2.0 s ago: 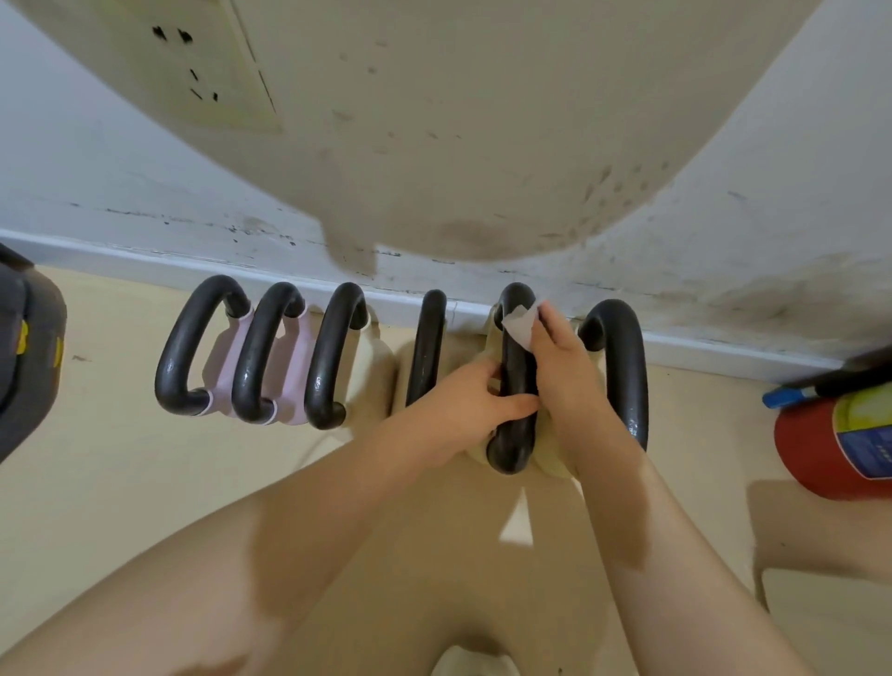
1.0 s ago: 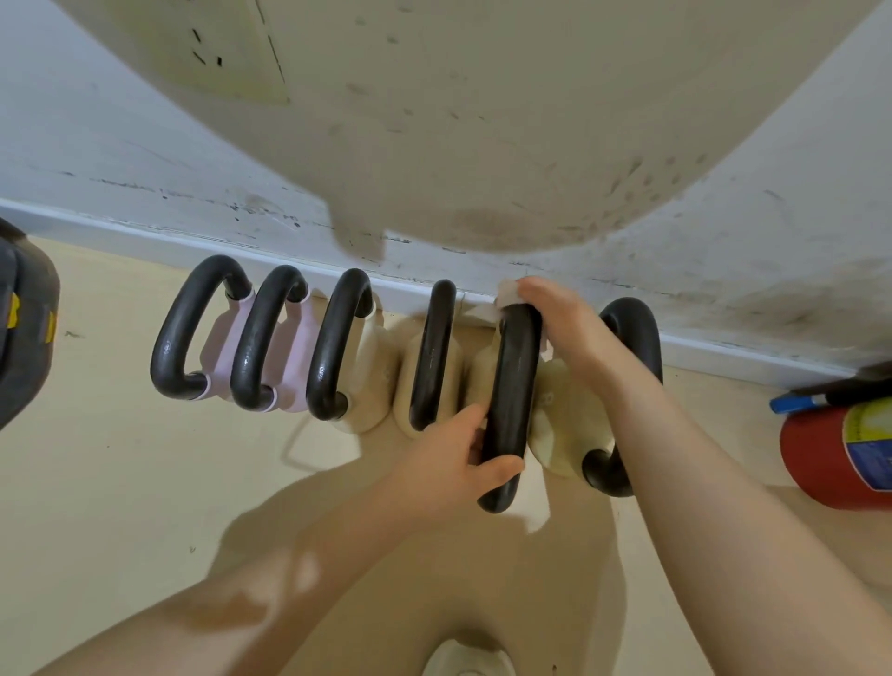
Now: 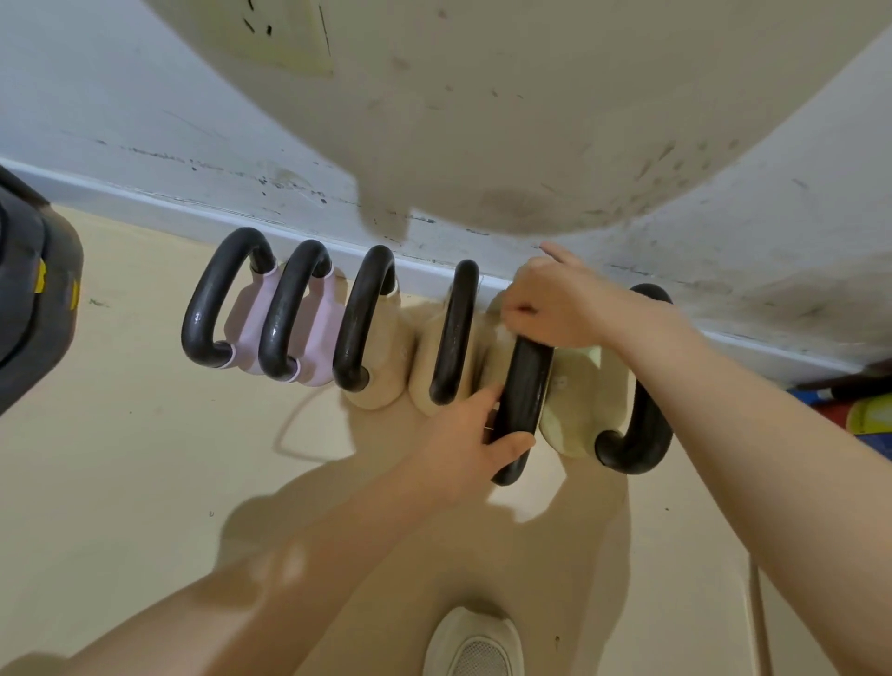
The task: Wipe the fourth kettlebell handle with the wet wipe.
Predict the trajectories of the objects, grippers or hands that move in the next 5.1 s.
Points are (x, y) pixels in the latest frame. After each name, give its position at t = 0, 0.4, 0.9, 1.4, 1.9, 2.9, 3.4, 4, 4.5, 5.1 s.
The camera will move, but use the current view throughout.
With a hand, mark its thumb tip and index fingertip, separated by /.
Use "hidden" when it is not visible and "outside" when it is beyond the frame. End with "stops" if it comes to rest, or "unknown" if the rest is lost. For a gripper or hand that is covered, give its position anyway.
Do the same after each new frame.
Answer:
white wet wipe: (505, 296) (532, 288) (537, 284) (540, 331) (541, 403) (526, 316) hidden hidden (541, 384) (530, 422)
left hand: (532, 431)/(526, 399) (540, 399)/(536, 389) (554, 386)/(546, 380) (547, 389)/(558, 372) (540, 393)/(543, 373) (508, 317)/(522, 308) (494, 299)/(515, 298) (518, 342)/(530, 343) (515, 352)/(528, 340) (522, 356)/(543, 350)
right hand: (509, 300)/(535, 327) (537, 287)/(522, 282) (544, 277)/(541, 273) (551, 341)/(561, 312) (539, 418)/(518, 405) (511, 356)/(510, 344) (510, 376)/(530, 385) (504, 461)/(525, 422) (523, 399)/(565, 342) (506, 424)/(538, 377)

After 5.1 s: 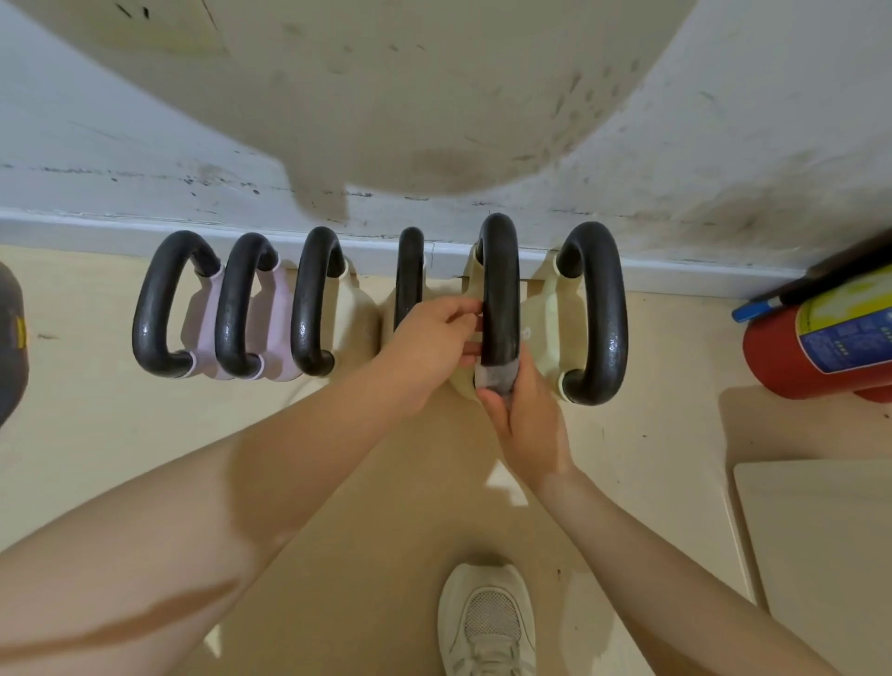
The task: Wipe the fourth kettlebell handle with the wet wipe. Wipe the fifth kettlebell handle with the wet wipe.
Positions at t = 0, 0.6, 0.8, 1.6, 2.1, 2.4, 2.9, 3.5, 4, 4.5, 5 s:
white wet wipe: (496, 375) (506, 242) (487, 258) (444, 260) (480, 264) (506, 266) (493, 386) (693, 310) (607, 266) (573, 264) (577, 268)
left hand: (474, 311)/(496, 302) (514, 309)/(524, 307) (528, 346)/(526, 329) (521, 345)/(501, 331) (483, 296)/(500, 300) (453, 297)/(466, 303) (457, 322)/(490, 342) (581, 327)/(581, 303) (636, 316)/(610, 308) (627, 330)/(610, 324) (629, 360)/(608, 332)
right hand: (473, 380)/(498, 331) (511, 230)/(494, 263) (488, 238)/(504, 226) (449, 246)/(466, 252) (470, 367)/(476, 356) (480, 330)/(491, 280) (484, 393)/(487, 382) (704, 313)/(695, 292) (651, 237)/(583, 263) (589, 256)/(590, 225) (583, 253)/(594, 266)

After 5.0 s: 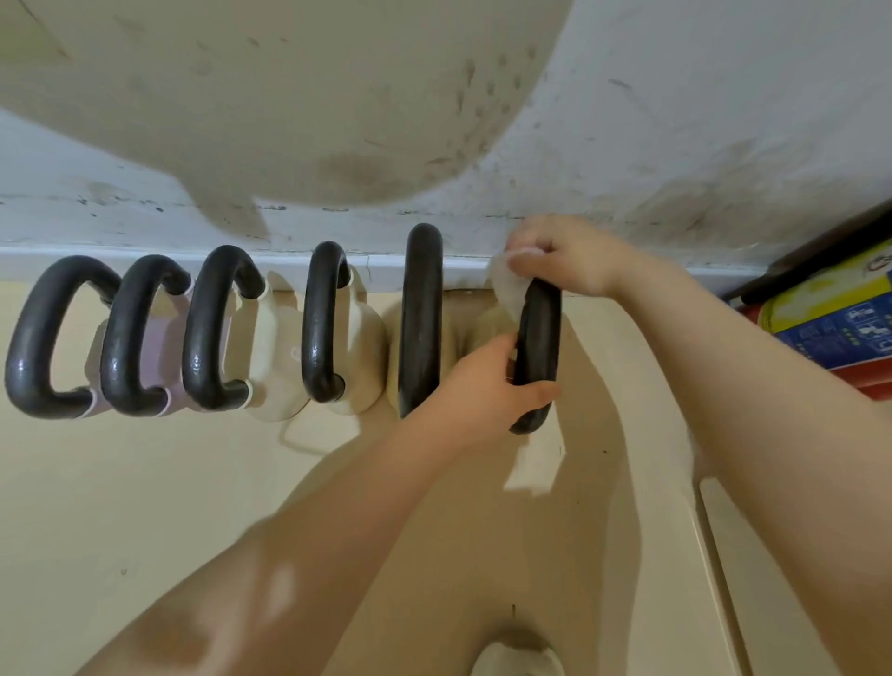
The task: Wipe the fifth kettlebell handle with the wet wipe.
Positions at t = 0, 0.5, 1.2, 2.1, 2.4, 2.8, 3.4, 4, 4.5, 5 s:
white wet wipe: (510, 277) (494, 307) (561, 243) (522, 271) (522, 314) (517, 426) (506, 355) (523, 349) (537, 344) (507, 317)
left hand: (560, 380)/(542, 347) (560, 380)/(541, 354) (556, 377)/(551, 349) (565, 369)/(554, 349) (550, 376)/(555, 349) (511, 312)/(551, 355) (480, 291)/(496, 304) (438, 297)/(480, 305) (469, 311)/(506, 319) (486, 331)/(530, 361)
right hand: (515, 261)/(529, 275) (507, 287)/(527, 295) (553, 250)/(520, 270) (522, 260)/(508, 293) (532, 310)/(507, 315) (519, 423)/(518, 380) (525, 338)/(506, 291) (513, 442)/(504, 391) (570, 323)/(566, 316) (494, 391)/(493, 372)

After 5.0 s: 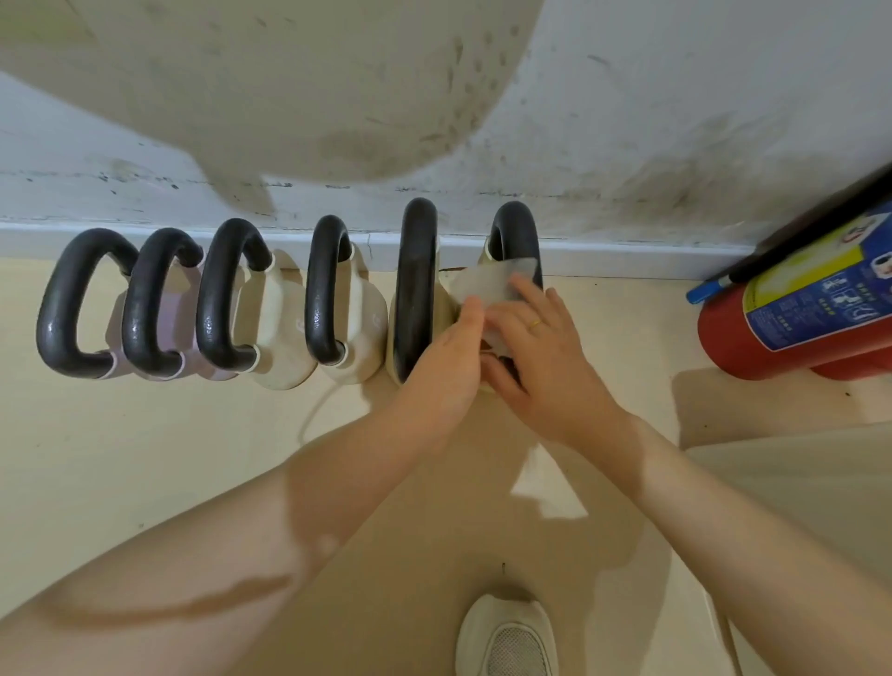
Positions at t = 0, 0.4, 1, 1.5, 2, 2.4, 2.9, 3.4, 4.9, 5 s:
white wet wipe: (495, 283) (478, 308) hidden hidden (500, 203) (548, 236) (500, 256) (491, 280) (533, 383) (553, 352)
left hand: (473, 292)/(515, 324) (471, 335)/(498, 349) (555, 317)/(542, 310) (552, 321)/(535, 323) (552, 320)/(532, 322) (550, 316)/(535, 324) (551, 315)/(536, 324) (550, 310)/(538, 318) (511, 295)/(532, 315) (473, 295)/(505, 285)
right hand: (482, 351)/(482, 336) (493, 327)/(515, 334) (475, 257)/(507, 280) (463, 277)/(515, 285) (511, 172)/(495, 207) (555, 203)/(517, 227) (542, 227)/(491, 248) (550, 231)/(493, 258) (529, 391)/(516, 379) (562, 358)/(553, 343)

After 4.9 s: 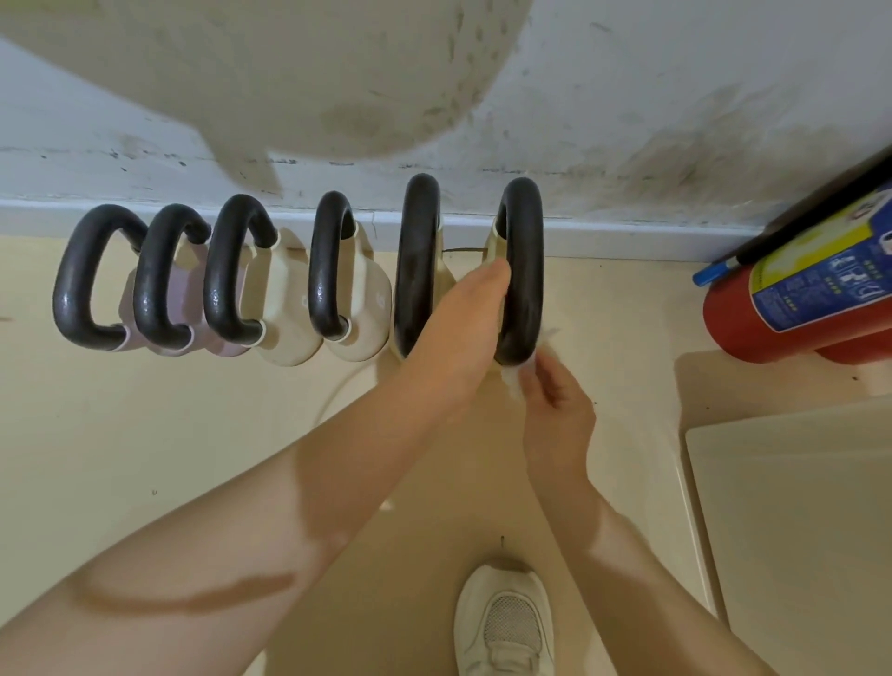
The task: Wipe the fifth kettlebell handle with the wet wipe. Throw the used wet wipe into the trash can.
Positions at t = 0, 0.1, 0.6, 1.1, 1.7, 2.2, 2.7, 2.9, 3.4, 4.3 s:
white wet wipe: (532, 360) (552, 327) (423, 239) (342, 260) (209, 295) (236, 319) (624, 401) outside hidden hidden
left hand: (509, 267)/(529, 286) (471, 266)/(503, 256) (285, 258)/(368, 274) (305, 316)/(379, 322) (185, 297)/(241, 302) (243, 326)/(227, 311) (632, 412)/(606, 403) outside unknown
right hand: (528, 367)/(515, 356) (561, 333)/(552, 318) (428, 254)/(413, 219) (396, 385)/(399, 392) (225, 287)/(195, 269) (277, 342)/(264, 343) (598, 389)/(633, 375) outside unknown

